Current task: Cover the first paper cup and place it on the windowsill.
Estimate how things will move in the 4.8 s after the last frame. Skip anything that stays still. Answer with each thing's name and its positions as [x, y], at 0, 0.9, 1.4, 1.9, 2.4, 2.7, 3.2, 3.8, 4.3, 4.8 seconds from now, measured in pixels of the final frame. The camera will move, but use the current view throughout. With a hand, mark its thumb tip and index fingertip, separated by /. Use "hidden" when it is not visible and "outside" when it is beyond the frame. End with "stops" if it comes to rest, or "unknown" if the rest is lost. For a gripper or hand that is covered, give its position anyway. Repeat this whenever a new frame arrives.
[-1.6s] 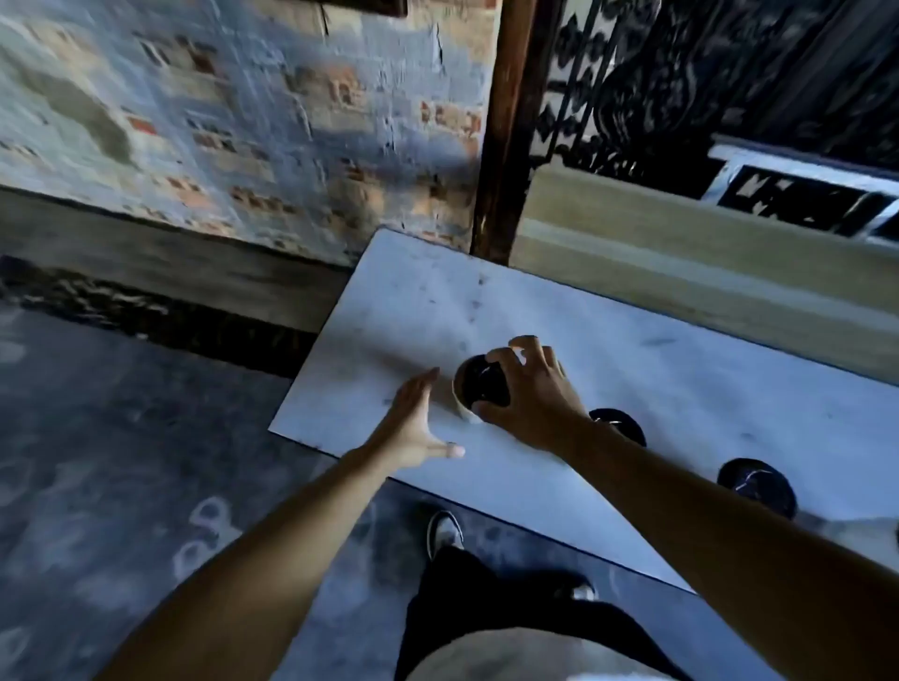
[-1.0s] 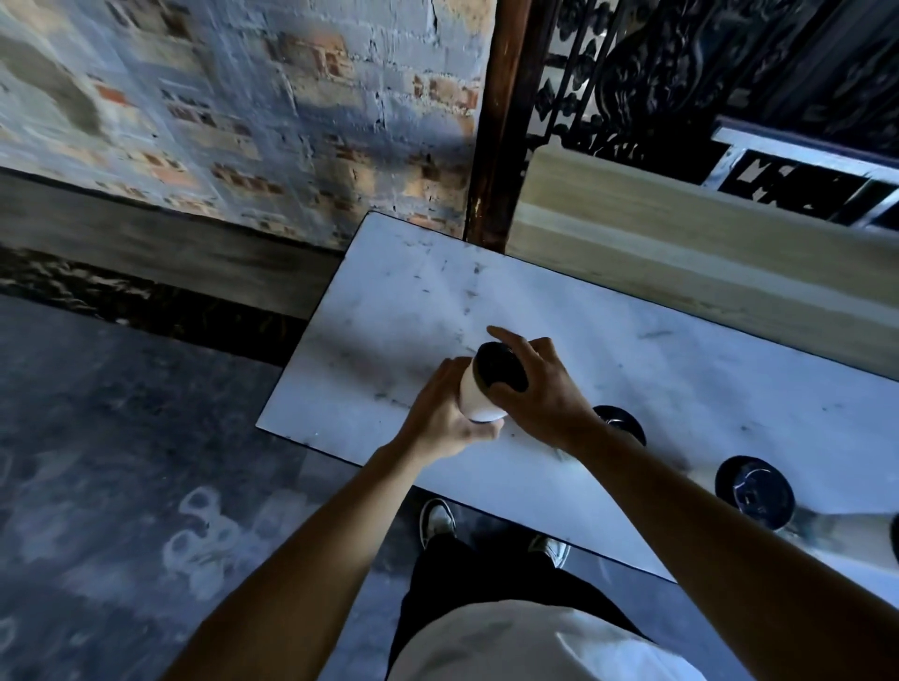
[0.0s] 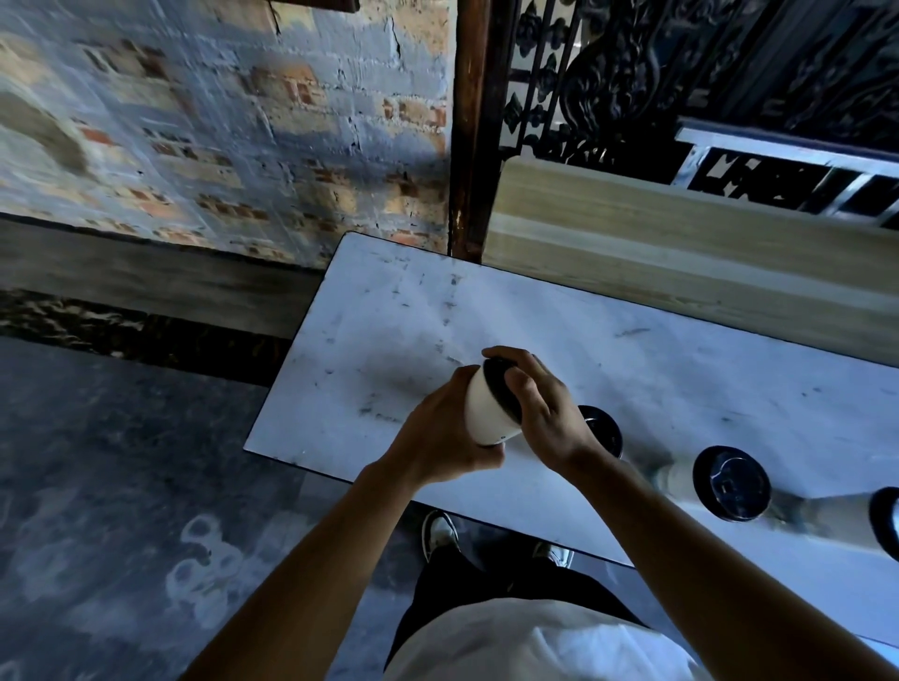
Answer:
white paper cup with black lid: [493, 403] [488, 398] [466, 392] [454, 372] [477, 359] [478, 357] [487, 350] [487, 343] stops
left hand: [503, 448]/[490, 372] [506, 433]/[477, 367] [455, 367]/[462, 358] [428, 339]/[430, 349] [462, 350]/[467, 350] [448, 348]/[441, 340] [465, 354]/[455, 331] [457, 354]/[449, 324] [471, 350]/[459, 325] [456, 358]/[456, 326]
right hand: [514, 369]/[486, 353] [506, 355]/[482, 336] [505, 359]/[475, 373] [492, 348]/[467, 352] [506, 357]/[488, 369] [510, 366]/[499, 355] [508, 369]/[492, 354] [507, 372]/[509, 339] stops

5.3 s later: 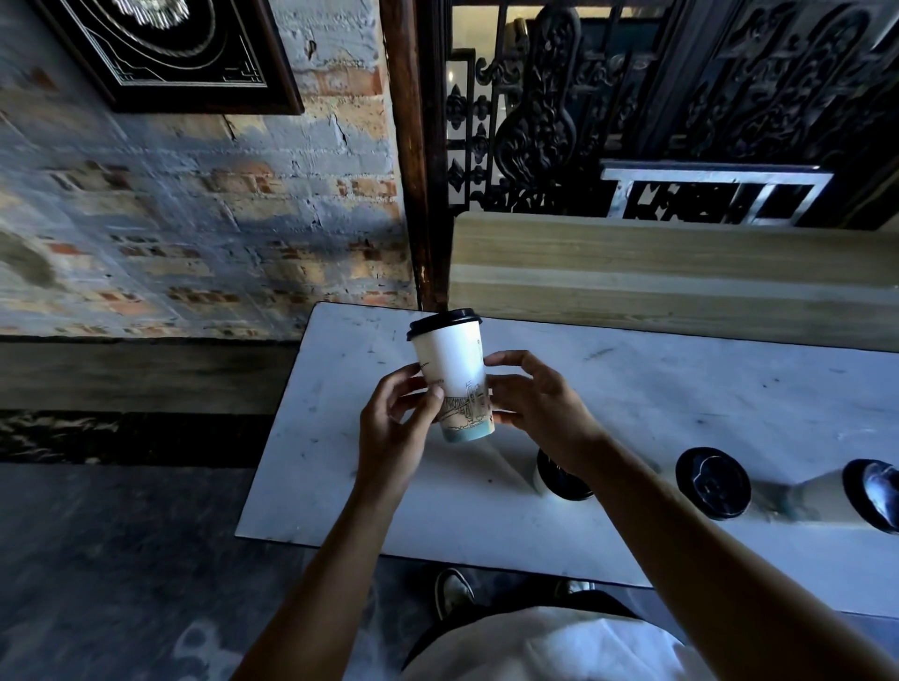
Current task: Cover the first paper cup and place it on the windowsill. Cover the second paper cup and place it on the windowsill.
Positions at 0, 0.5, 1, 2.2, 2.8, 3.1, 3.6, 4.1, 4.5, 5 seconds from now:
white paper cup with black lid: [454, 375] [461, 380] [459, 372] [481, 234] [471, 248] stops
white paper cup with black lid: [560, 476] [560, 476] [560, 476] [560, 476] [560, 476] [560, 476] [560, 476] [576, 465] [609, 454] [609, 449]
left hand: [437, 392]/[426, 370] [432, 399]/[433, 381] [440, 395]/[432, 374] [464, 269]/[458, 242] [457, 294]/[452, 263] [449, 298]/[435, 266] [487, 453]/[500, 410] [574, 504]/[576, 457] [630, 504]/[592, 435] [642, 485]/[597, 438]
right hand: [497, 394]/[486, 372] [480, 394]/[476, 363] [490, 402]/[490, 359] [483, 261]/[492, 242] [483, 281]/[486, 258] [503, 296]/[518, 270] [570, 384]/[570, 370] [579, 485]/[600, 433] [632, 446]/[624, 413] [635, 421]/[613, 406]

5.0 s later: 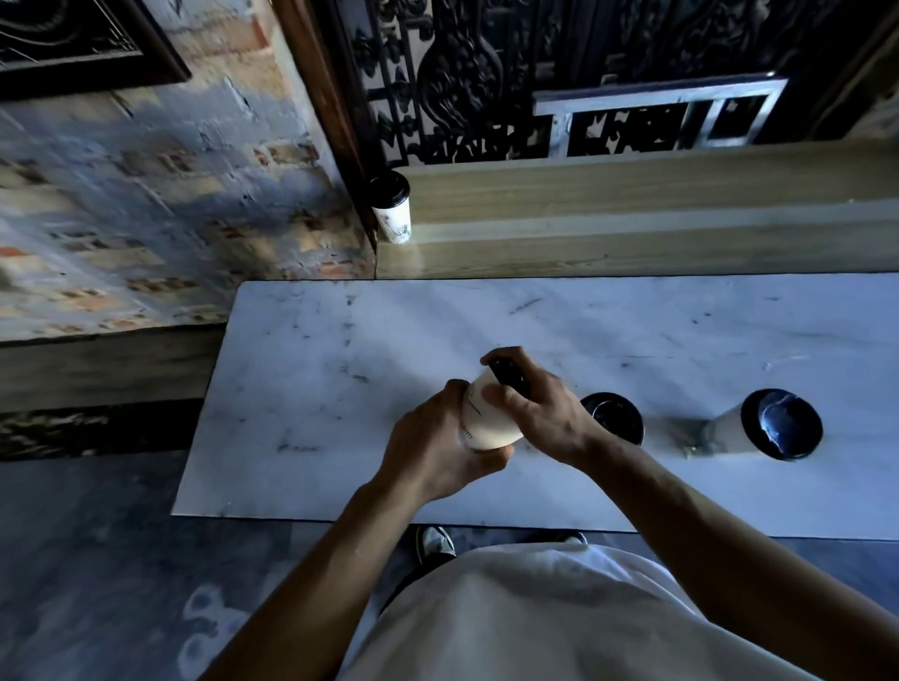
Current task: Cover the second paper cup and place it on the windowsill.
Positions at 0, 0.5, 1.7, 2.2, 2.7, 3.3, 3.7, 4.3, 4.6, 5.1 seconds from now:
white paper cup with black lid: [493, 406] [499, 396] [483, 364] [484, 350] [484, 355] [486, 348] [490, 345] [505, 333] [521, 329] [561, 334]
left hand: [509, 439]/[473, 397] [525, 429]/[483, 391] [465, 344]/[443, 333] [458, 346]/[448, 334] [442, 359]/[448, 343] [473, 355]/[443, 329] [453, 356]/[454, 336] [498, 347]/[480, 328] [491, 347]/[491, 337] [548, 351]/[534, 333]
right hand: [491, 378]/[483, 364] [496, 341]/[474, 350] [501, 347]/[493, 331] [522, 351]/[512, 313] [503, 375]/[499, 342] [519, 358]/[492, 329] [510, 356]/[514, 329] [544, 334]/[536, 318] [552, 332]/[530, 325] [579, 342]/[562, 318]

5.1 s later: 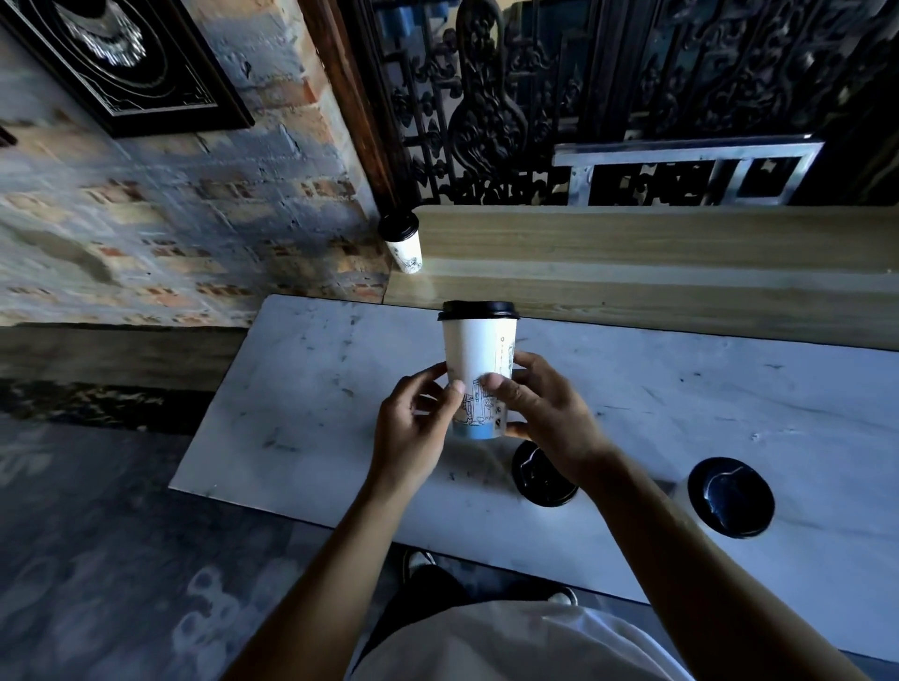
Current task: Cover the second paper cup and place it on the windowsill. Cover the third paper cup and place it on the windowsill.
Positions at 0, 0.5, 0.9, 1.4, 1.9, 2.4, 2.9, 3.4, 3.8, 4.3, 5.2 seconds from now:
white paper cup with black lid: [479, 369] [468, 345] [459, 276] [481, 240] stops
white paper cup with black lid: [544, 473] [544, 473] [544, 473] [544, 473] [544, 473] [544, 473] [562, 471] [573, 481] [561, 470] [561, 454] [541, 452]
left hand: [459, 383]/[454, 366] [440, 359]/[440, 348] [444, 294]/[436, 279] [460, 274]/[464, 252] [464, 284]/[462, 257] [456, 398]/[481, 382] [565, 513]/[553, 448] [568, 523]/[546, 455] [556, 507]/[539, 441] [574, 485]/[537, 426] [514, 431]/[506, 416]
right hand: [491, 379]/[493, 356] [489, 368]/[490, 339] [462, 304]/[477, 275] [487, 264]/[495, 240] [492, 284]/[509, 255] [550, 374]/[549, 363] [569, 478]/[566, 450] [581, 452]/[572, 431] [594, 431]/[558, 418] [608, 411]/[576, 399] [555, 446]/[541, 440]

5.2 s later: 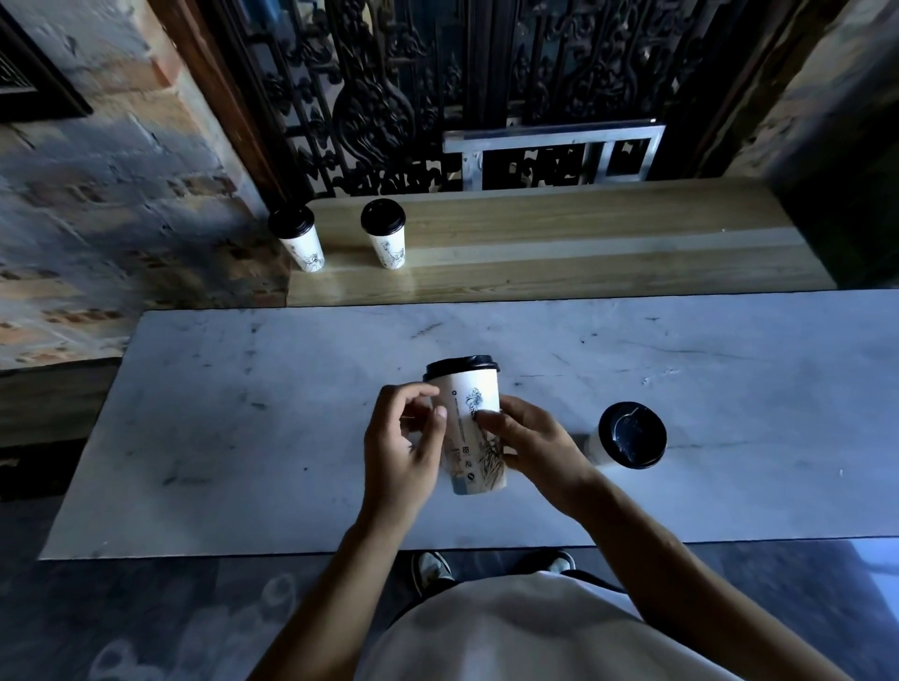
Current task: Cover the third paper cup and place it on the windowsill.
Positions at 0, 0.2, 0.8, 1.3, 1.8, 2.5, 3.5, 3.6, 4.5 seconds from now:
white paper cup with black lid: [469, 424] [478, 417] [475, 395] [470, 390] [478, 384] [482, 382] [482, 371] [487, 364] [511, 317]
left hand: [441, 409]/[432, 396] [452, 406]/[451, 390] [439, 393]/[438, 372] [429, 394]/[430, 368] [461, 397]/[442, 365] [441, 393]/[445, 367] [445, 392]/[454, 375] [452, 388]/[456, 373] [493, 348]/[479, 322]
right hand: [482, 417]/[468, 414] [480, 412]/[481, 396] [496, 407]/[500, 365] [504, 406]/[497, 367] [499, 409]/[493, 363] [508, 402]/[494, 372] [512, 399]/[504, 357] [515, 396]/[510, 351] [532, 356]/[526, 314]

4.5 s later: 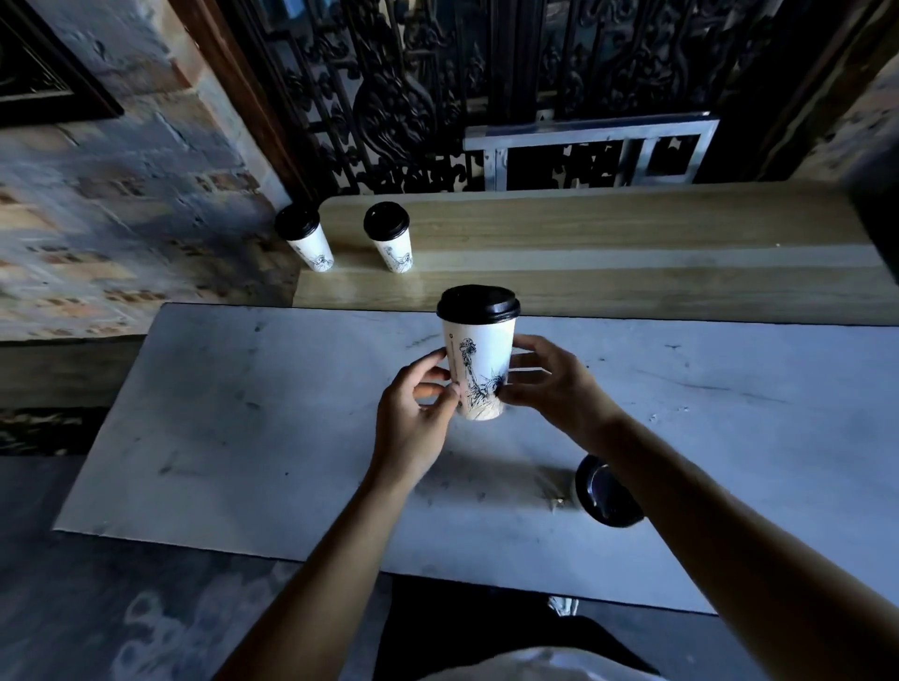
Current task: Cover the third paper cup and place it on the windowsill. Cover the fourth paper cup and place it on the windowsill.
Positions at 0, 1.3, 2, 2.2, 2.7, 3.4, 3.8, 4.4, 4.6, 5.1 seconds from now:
white paper cup with black lid: [479, 351] [472, 236] stops
white paper cup with black lid: [608, 490] [608, 490] [608, 490] [633, 498] [639, 510] [623, 495] [619, 508] [623, 495] [623, 485] [608, 477]
left hand: [456, 383]/[448, 352] [445, 304]/[446, 280] [590, 533]/[572, 453] [636, 539]/[612, 466] [643, 555]/[608, 478] [668, 474]/[620, 470] [588, 448]/[625, 483] [602, 463]/[580, 465] [605, 477]/[591, 460] [577, 483]/[596, 473]
right hand: [502, 394]/[502, 346] [516, 289]/[524, 260] [634, 484]/[616, 454] [656, 495]/[635, 464] [647, 467]/[614, 463] [680, 424]/[632, 423] [667, 490]/[635, 487] [649, 474]/[606, 471] [643, 465]/[610, 465] [649, 467]/[619, 445]

